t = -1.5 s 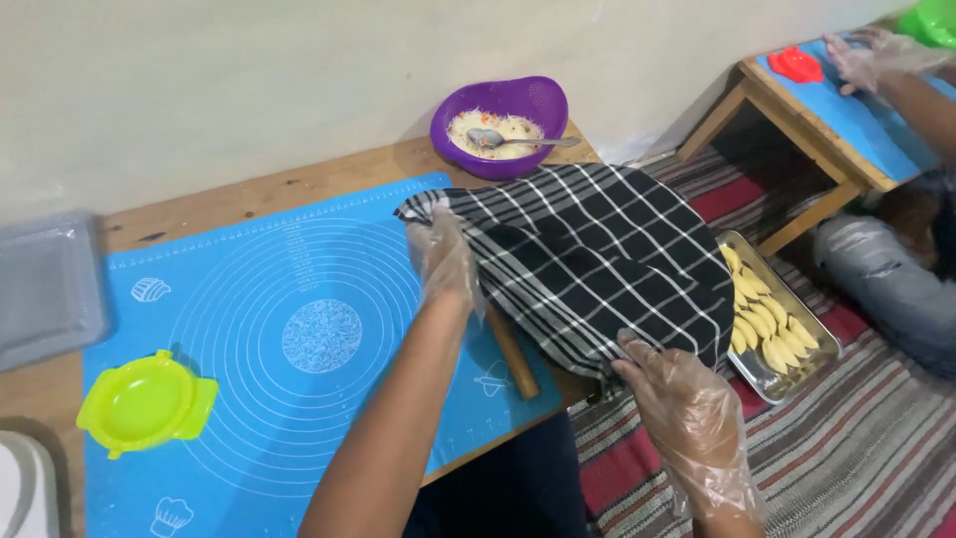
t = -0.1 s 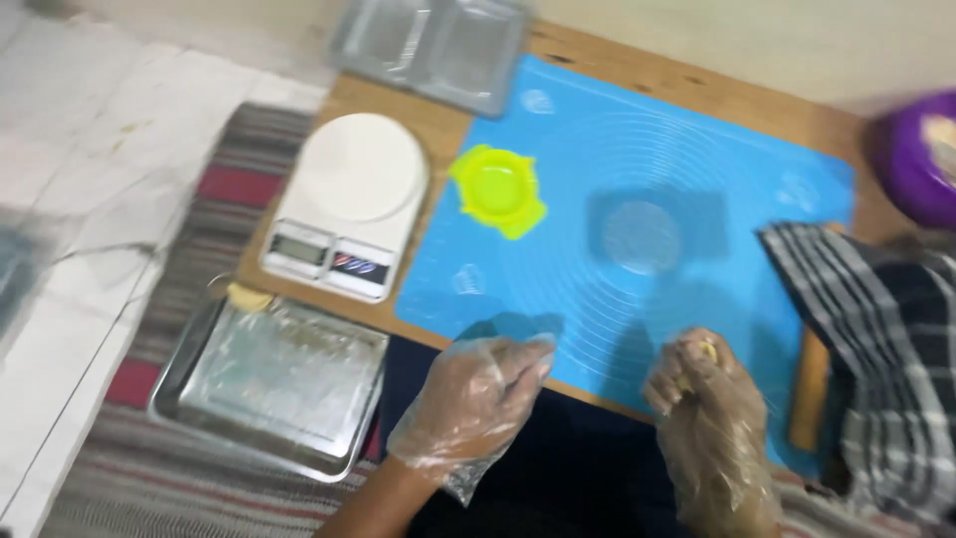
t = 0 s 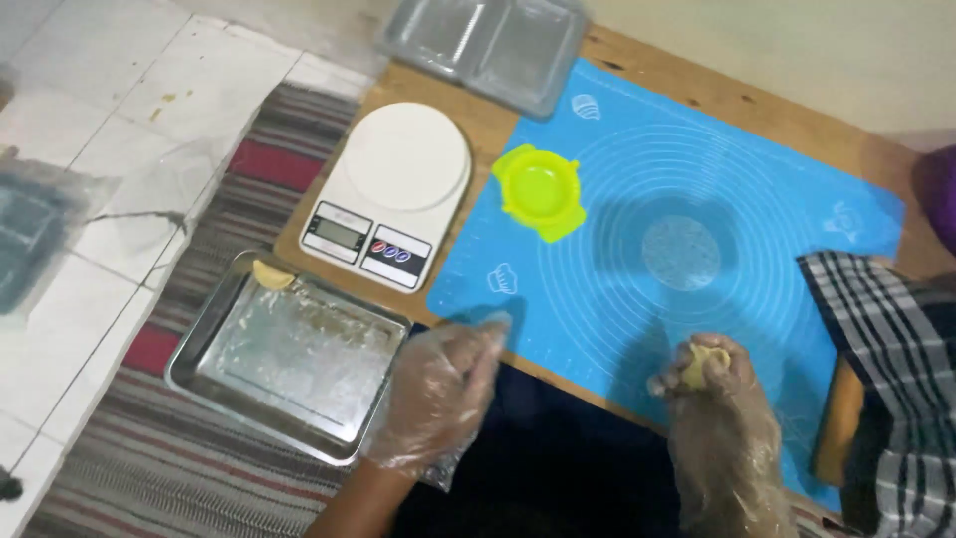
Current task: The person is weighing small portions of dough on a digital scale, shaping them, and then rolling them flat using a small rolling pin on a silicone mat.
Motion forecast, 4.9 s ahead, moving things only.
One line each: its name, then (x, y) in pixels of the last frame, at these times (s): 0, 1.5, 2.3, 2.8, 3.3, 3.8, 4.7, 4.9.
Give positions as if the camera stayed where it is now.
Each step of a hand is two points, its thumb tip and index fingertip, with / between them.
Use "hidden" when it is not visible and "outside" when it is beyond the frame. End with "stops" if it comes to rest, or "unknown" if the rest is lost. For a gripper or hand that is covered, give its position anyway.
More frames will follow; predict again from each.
larger piece of yellow dough: (702, 366) (624, 301) (592, 284) (483, 190) (386, 134) stops
left hand: (496, 330)/(506, 342) (345, 278)/(332, 247) (362, 297)/(333, 251) (436, 377)/(435, 346) (436, 368)/(438, 337) (434, 368)/(438, 337) (424, 368)/(432, 339) (396, 373)/(407, 345)
right hand: (710, 356)/(700, 341) (604, 316)/(626, 288) (566, 302)/(590, 271) (460, 197)/(476, 169) (361, 142)/(372, 105) (568, 166)/(566, 156) (417, 145)/(419, 114) (379, 143)/(386, 107)

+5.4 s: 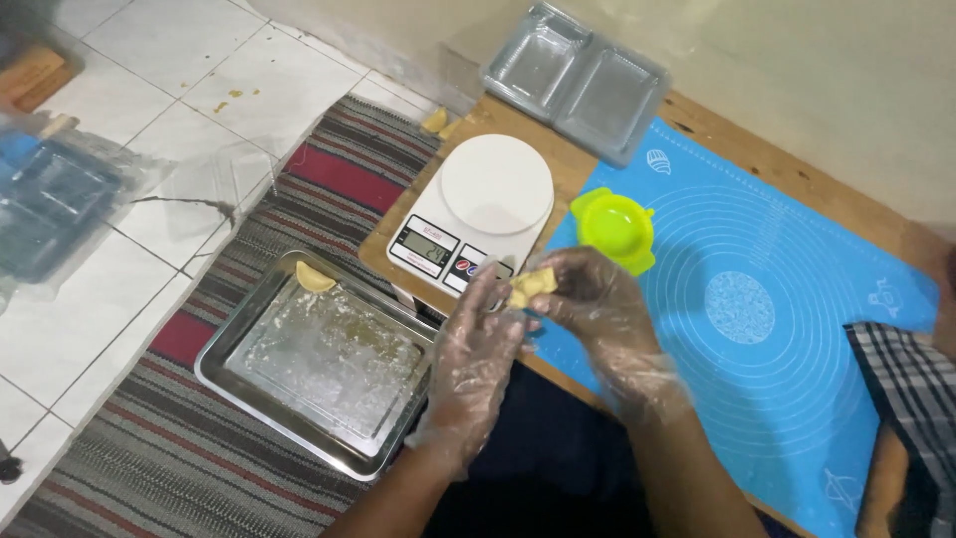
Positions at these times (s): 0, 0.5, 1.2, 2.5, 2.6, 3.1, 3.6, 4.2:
larger piece of yellow dough: (532, 285) (579, 346) (577, 355) (529, 265) (521, 218) (498, 175) stops
smaller piece of yellow dough: hidden hidden hidden (673, 341) (686, 348) (735, 372) (616, 428) (611, 419)
left hand: (523, 320)/(493, 260) (581, 340)/(577, 321) (599, 354)/(583, 348) (552, 272)/(553, 260) (531, 227)/(540, 212) (493, 194)/(500, 173) (617, 434)/(618, 415) (596, 415)/(595, 408)
right hand: (529, 304)/(544, 272) (598, 343)/(609, 329) (597, 351)/(611, 357) (678, 346)/(696, 340) (691, 350)/(704, 351) (727, 389)/(751, 372) (616, 443)/(627, 412) (590, 429)/(609, 404)

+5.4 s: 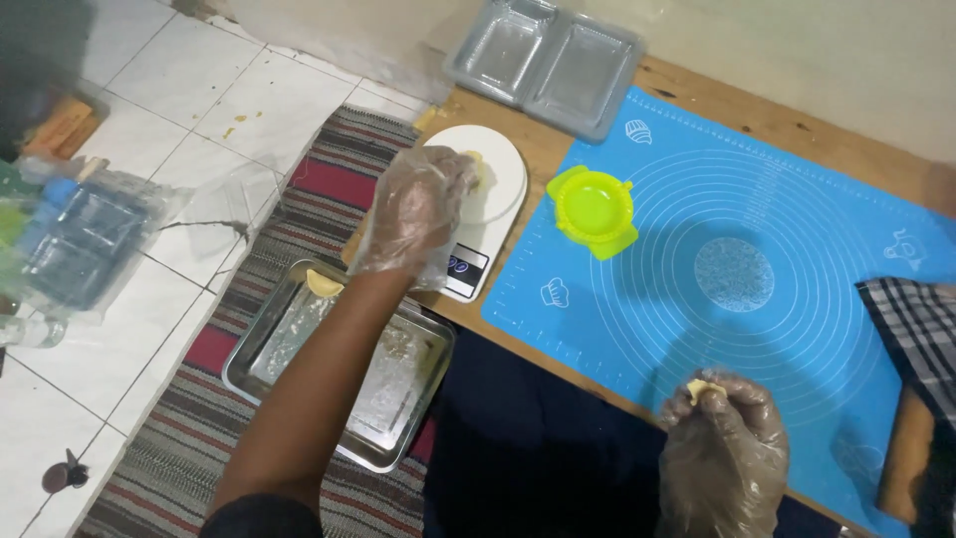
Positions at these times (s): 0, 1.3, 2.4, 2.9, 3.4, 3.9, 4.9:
black and white checkered cloth: (916, 336) (916, 336) (916, 336) (916, 336) (916, 336) outside outside
smaller piece of yellow dough: (702, 390) (738, 370) (736, 385) (720, 394) hidden hidden hidden
left hand: (403, 174)/(436, 158) (500, 259)/(505, 268) (355, 103)/(359, 92) (417, 185)/(422, 168) (859, 381)/(797, 360) outside outside/(914, 465)
right hand: (709, 396)/(719, 388) (735, 373)/(753, 375) (733, 389)/(749, 383) (721, 395)/(731, 393) (795, 434)/(812, 427) (904, 491)/(924, 491) outside

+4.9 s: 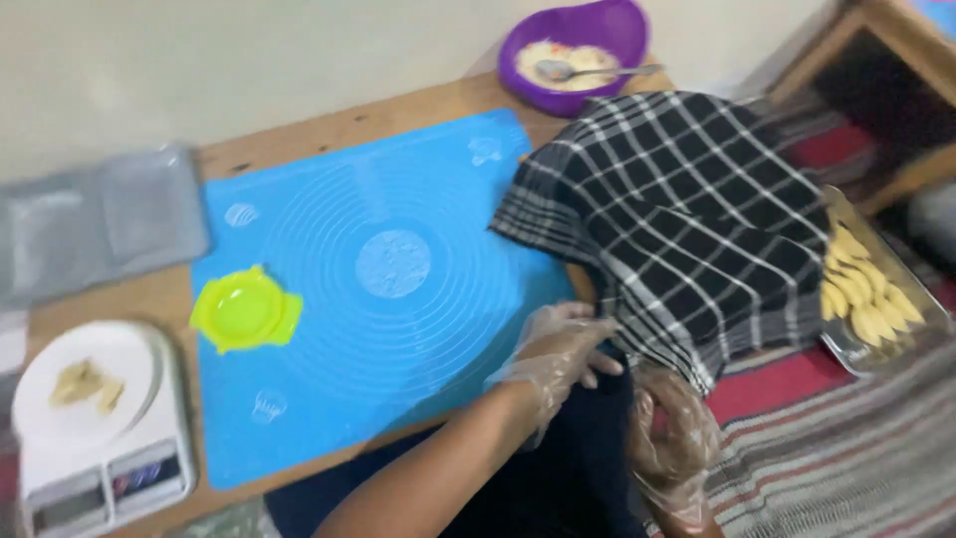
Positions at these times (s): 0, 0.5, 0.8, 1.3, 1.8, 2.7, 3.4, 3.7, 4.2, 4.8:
larger piece of yellow dough: (78, 384) (78, 384) (126, 375) outside outside (427, 345) (407, 314) (416, 326) (419, 322) (433, 321)
left hand: (619, 323)/(602, 314) (403, 315)/(404, 288) (216, 354)/(216, 329) (33, 488)/(89, 396) (78, 376)/(83, 349) (473, 325)/(480, 318) (462, 313)/(459, 295) (461, 323)/(466, 310) (480, 331)/(464, 307) (468, 316)/(460, 305)
right hand: (653, 395)/(651, 385) (618, 419)/(621, 406) (506, 433)/(495, 444) (472, 435)/(466, 451) (476, 404)/(471, 432) (472, 332)/(470, 311) (461, 326)/(458, 286) (460, 336)/(466, 314) (472, 338)/(468, 309) (465, 321)/(468, 302)

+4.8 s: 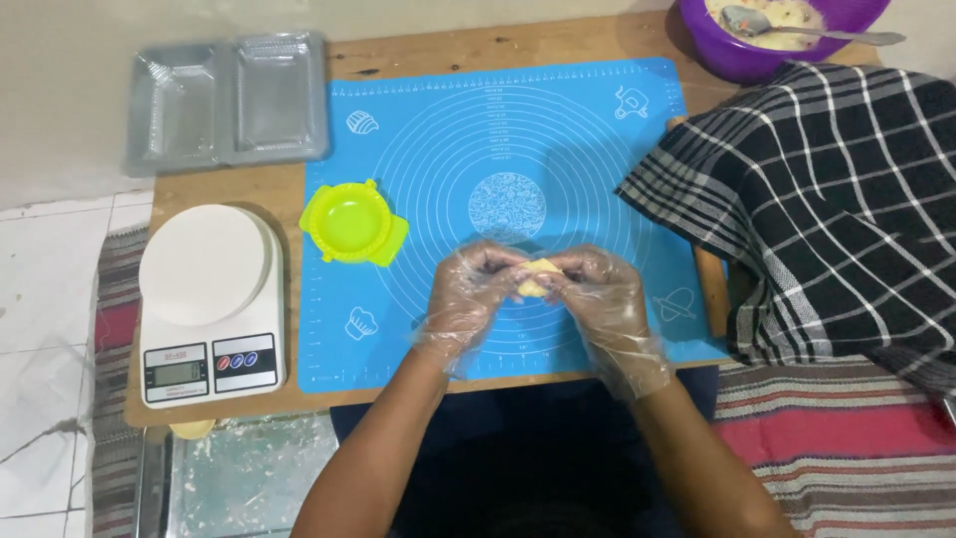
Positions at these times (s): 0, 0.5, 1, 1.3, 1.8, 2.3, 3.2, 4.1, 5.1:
larger piece of yellow dough: (536, 276) (532, 270) (539, 252) (541, 273) (540, 276) stops
left hand: (535, 269)/(528, 255) (533, 275)/(519, 252) (546, 283)/(523, 229) (539, 281)/(532, 253) (533, 273)/(534, 247) (550, 285)/(537, 247) (542, 283)/(529, 241) (541, 282)/(533, 245) (545, 284)/(535, 254)
right hand: (532, 274)/(540, 254) (540, 269)/(544, 251) (547, 264)/(555, 251) (549, 263)/(552, 255) (546, 266)/(549, 263) (550, 258)/(552, 256) (537, 270)/(549, 258) (543, 272)/(553, 262) (547, 268)/(556, 267)

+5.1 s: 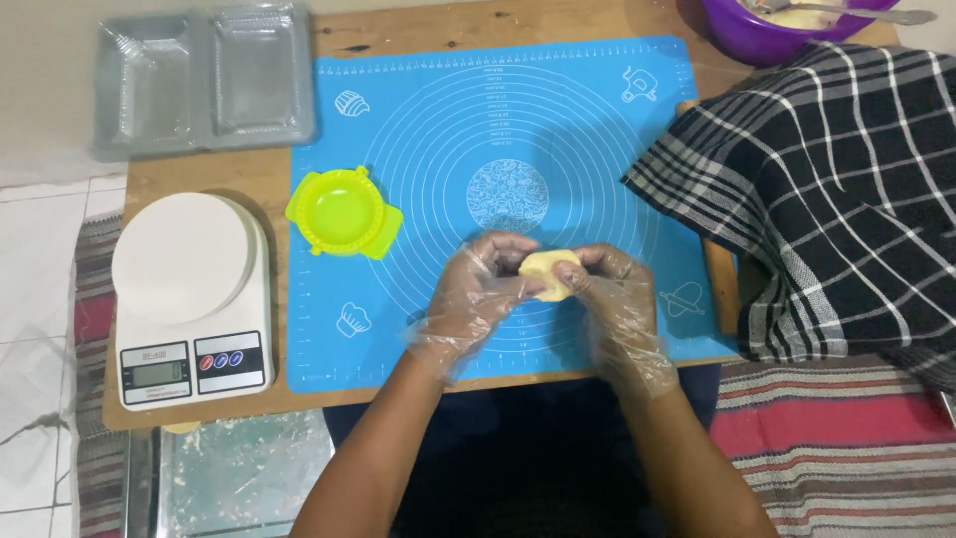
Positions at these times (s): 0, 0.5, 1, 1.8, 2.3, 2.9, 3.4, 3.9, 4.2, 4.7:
left hand: (549, 278)/(538, 245) (531, 266)/(533, 253) (537, 276)/(520, 236) (535, 263)/(531, 244) (541, 267)/(539, 246) (542, 270)/(532, 244) (538, 267)/(533, 249) (539, 259)/(539, 246) (541, 266)/(542, 251) (548, 275)/(537, 232)

